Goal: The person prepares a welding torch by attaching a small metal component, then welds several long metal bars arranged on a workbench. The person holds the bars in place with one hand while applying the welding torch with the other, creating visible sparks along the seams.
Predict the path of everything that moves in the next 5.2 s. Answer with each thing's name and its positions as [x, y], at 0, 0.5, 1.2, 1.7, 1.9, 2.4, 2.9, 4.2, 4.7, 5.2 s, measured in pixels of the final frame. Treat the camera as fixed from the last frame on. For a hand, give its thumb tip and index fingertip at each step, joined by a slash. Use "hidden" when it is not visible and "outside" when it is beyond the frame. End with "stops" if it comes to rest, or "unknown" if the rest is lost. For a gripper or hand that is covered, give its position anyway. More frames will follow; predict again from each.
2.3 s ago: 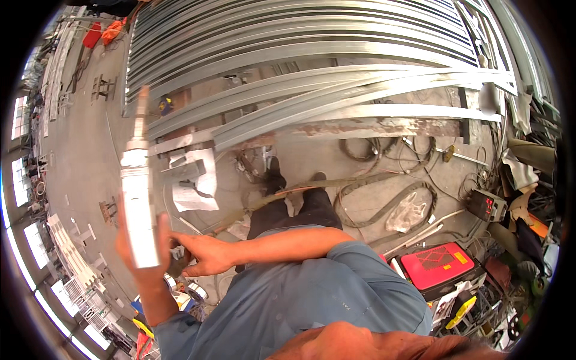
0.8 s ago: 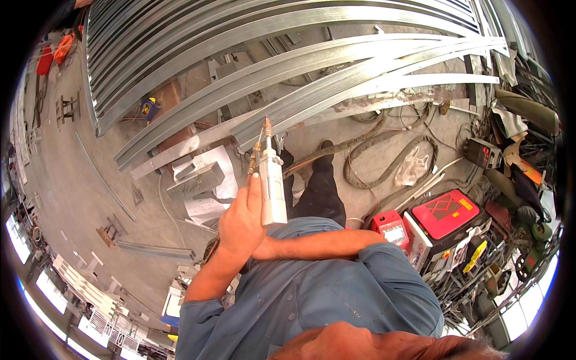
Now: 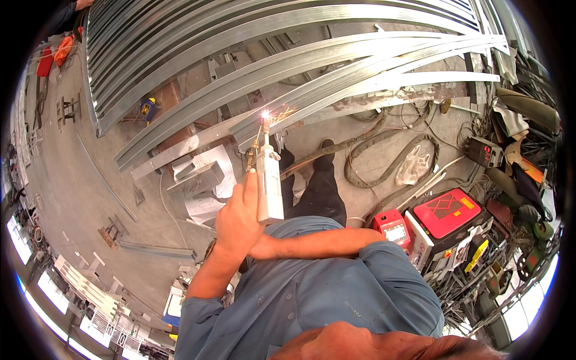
silver handheld laser welding torch with sleeved cable: [269, 180] [264, 181] [257, 181] [253, 182] [251, 182] [249, 182] [223, 193] [218, 127] stops
left hand: [262, 202]/[250, 170] [259, 205]/[246, 170] [259, 203]/[241, 170] [256, 205]/[237, 170] [254, 205]/[236, 170] [253, 205]/[234, 170] [233, 220]/[216, 178] [214, 147]/[221, 126] stops
right hand: [227, 249]/[220, 237] [227, 252]/[221, 239] [225, 255]/[217, 239] [222, 255]/[214, 239] [220, 256]/[213, 240] [218, 255]/[213, 243] [206, 269]/[201, 258] [151, 205]/[155, 206] stops

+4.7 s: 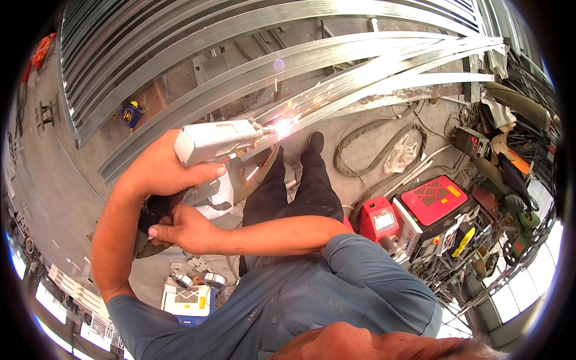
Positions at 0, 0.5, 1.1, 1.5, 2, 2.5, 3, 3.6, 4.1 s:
silver handheld laser welding torch with sleeved cable: [220, 139] [220, 142] [218, 145] [215, 146] [213, 148] [210, 155] [212, 158] [212, 172] [210, 167]
left hand: [221, 172]/[226, 138] [219, 175]/[225, 140] [214, 177]/[221, 143] [212, 179]/[218, 146] [208, 182]/[213, 150] [204, 190]/[210, 157] [207, 190]/[213, 153] [210, 202]/[212, 156] [209, 201]/[210, 155]
right hand: [149, 231]/[150, 228] [148, 230]/[150, 227] [147, 231]/[151, 230] [147, 232]/[149, 230] [146, 233]/[148, 232] [149, 238]/[149, 231] [147, 236]/[147, 232] [154, 246]/[151, 237] [151, 241]/[150, 235]

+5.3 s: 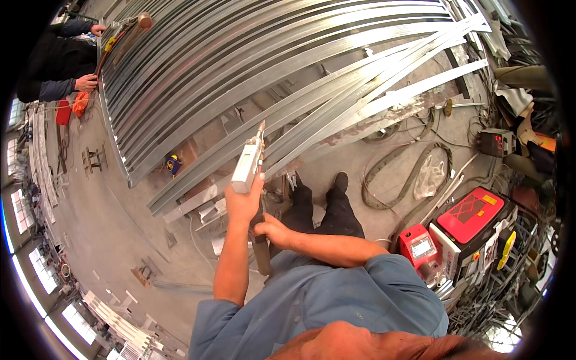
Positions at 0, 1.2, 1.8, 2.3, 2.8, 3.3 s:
silver handheld laser welding torch with sleeved cable: [248, 164] [245, 164] [429, 145] [528, 201] [542, 178] hidden
left hand: [261, 176]/[254, 168] [256, 177]/[251, 173] [378, 235]/[363, 191] [460, 239]/[467, 207] [489, 203]/[493, 183] [502, 169]/[500, 142]
right hand: [254, 231]/[248, 228] [255, 231]/[248, 229] [392, 230]/[375, 206] [506, 219]/[504, 200] [524, 190]/[520, 174] unknown

